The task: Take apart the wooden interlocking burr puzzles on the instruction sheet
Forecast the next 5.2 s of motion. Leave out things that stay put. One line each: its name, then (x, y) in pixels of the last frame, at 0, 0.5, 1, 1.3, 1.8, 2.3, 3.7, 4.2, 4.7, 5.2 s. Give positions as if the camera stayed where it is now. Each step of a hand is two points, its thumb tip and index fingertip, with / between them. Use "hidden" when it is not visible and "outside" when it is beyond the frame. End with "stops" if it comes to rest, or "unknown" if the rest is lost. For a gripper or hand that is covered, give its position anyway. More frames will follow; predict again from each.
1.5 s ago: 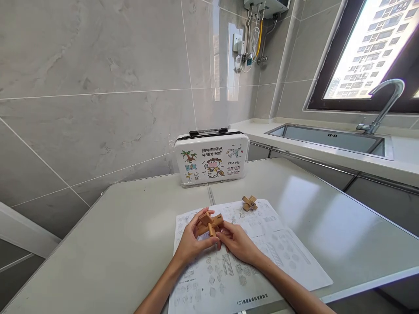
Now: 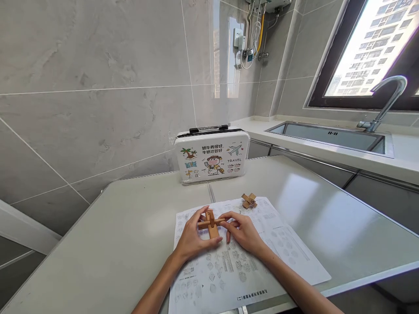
flat slotted wooden puzzle piece: hidden hidden (211, 229) (212, 229) (210, 231) (208, 231) (192, 210) (193, 218) (190, 217) (186, 216)
flat wooden puzzle piece with side notch: (211, 224) (212, 220) (216, 225) (217, 225) (217, 226) (217, 229) (216, 215) (218, 215) (218, 214) (215, 220)
flat slotted wooden puzzle piece: (212, 225) (213, 222) (217, 225) (217, 226) (219, 227) (218, 229) (221, 217) (222, 216) (222, 215) (218, 220)
left hand: (220, 239)/(211, 207) (219, 236)/(208, 207) (222, 242)/(215, 211) (224, 244)/(216, 212) (226, 246)/(217, 213) (225, 246)/(216, 212) (199, 216)/(185, 201) (199, 222)/(197, 210) (191, 216)/(193, 204) (210, 218)/(211, 228)
right hand: (221, 221)/(219, 222) (222, 220)/(220, 219) (223, 217)/(229, 227) (224, 216)/(230, 228) (222, 221)/(228, 231) (222, 223)/(224, 232) (227, 212)/(227, 221) (228, 211)/(230, 221) (228, 211)/(231, 221) (226, 215)/(222, 221)

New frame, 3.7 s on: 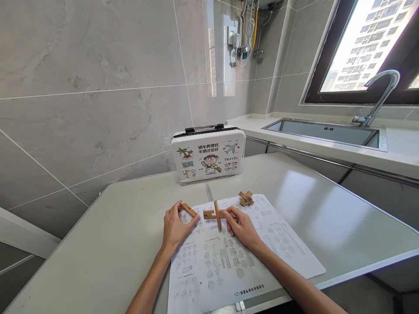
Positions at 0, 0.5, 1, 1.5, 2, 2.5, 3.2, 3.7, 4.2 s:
flat slotted wooden puzzle piece: (189, 210) (190, 218) (187, 217) (182, 216) stops
flat wooden puzzle piece with side notch: (213, 215) (214, 214) (215, 213) (211, 219) (209, 227) (213, 222) stops
flat slotted wooden puzzle piece: (218, 215) (219, 214) (219, 214) (214, 219) (210, 229) (223, 221) (222, 223) (227, 221) (226, 219)
left hand: (196, 216)/(182, 201) (197, 221)/(195, 209) (188, 216)/(190, 204) (207, 217)/(207, 227) stops
right hand: (223, 211)/(224, 220) (224, 210)/(227, 220) (225, 210)/(228, 220) (222, 214)/(219, 220) (221, 230)/(210, 224) (224, 213)/(221, 219) (223, 216)/(215, 214) (226, 213)/(220, 217) (227, 213)/(218, 214)

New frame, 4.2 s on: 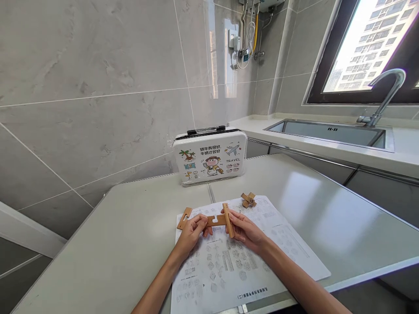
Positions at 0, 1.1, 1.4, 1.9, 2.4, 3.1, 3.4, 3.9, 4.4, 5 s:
flat wooden puzzle piece with side notch: (215, 221) (215, 218) (212, 213) (214, 218) (214, 223) (209, 229) (198, 213) (193, 211) (191, 213) (191, 213)
flat slotted wooden puzzle piece: (228, 221) (230, 215) (232, 212) (228, 219) (226, 229) (210, 218) (204, 214) (200, 213) (194, 218) (194, 218)
left hand: (209, 217)/(208, 229) (208, 216)/(208, 226) (205, 213)/(205, 221) (209, 222)/(205, 231) (212, 227)/(209, 232) (212, 230)/(218, 222) (203, 223)/(210, 219) (204, 224)/(209, 217) (211, 228)/(216, 224) (212, 229)/(217, 227)
right hand: (229, 214)/(220, 216) (230, 209)/(222, 210) (233, 205)/(230, 203) (228, 217)/(228, 216) (226, 221)/(226, 219) (222, 226)/(221, 230) (222, 226)/(223, 231) (230, 210)/(230, 219) (243, 205)/(251, 197) (244, 206)/(248, 198)

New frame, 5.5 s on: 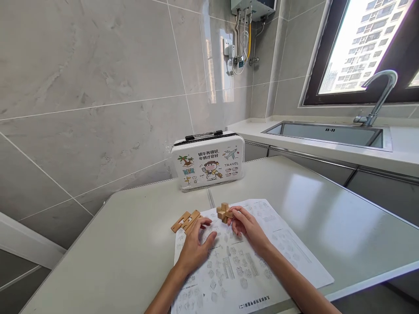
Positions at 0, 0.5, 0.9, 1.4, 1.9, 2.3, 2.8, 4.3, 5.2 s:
light wooden block burr puzzle: (225, 213) (214, 230) (214, 233) (212, 234) (214, 234) (214, 232) (218, 227) (219, 221) (219, 228)
light notched wooden bar: hidden hidden hidden hidden (214, 232) (212, 230) (203, 224) (204, 224) (210, 232)
left hand: (214, 232)/(213, 225) (218, 240)/(220, 225) (218, 247)/(220, 230) (222, 249)/(214, 225) (226, 248)/(213, 223) (223, 242)/(212, 221) (212, 231)/(204, 215) (213, 232)/(204, 218) (217, 240)/(212, 221)
right hand: (234, 210)/(229, 214) (224, 226)/(220, 229) (219, 243)/(219, 249) (218, 242)/(221, 248) (221, 242)/(219, 242) (218, 240)/(216, 229) (221, 229)/(220, 225) (225, 219)/(224, 221) (225, 227)/(227, 228)

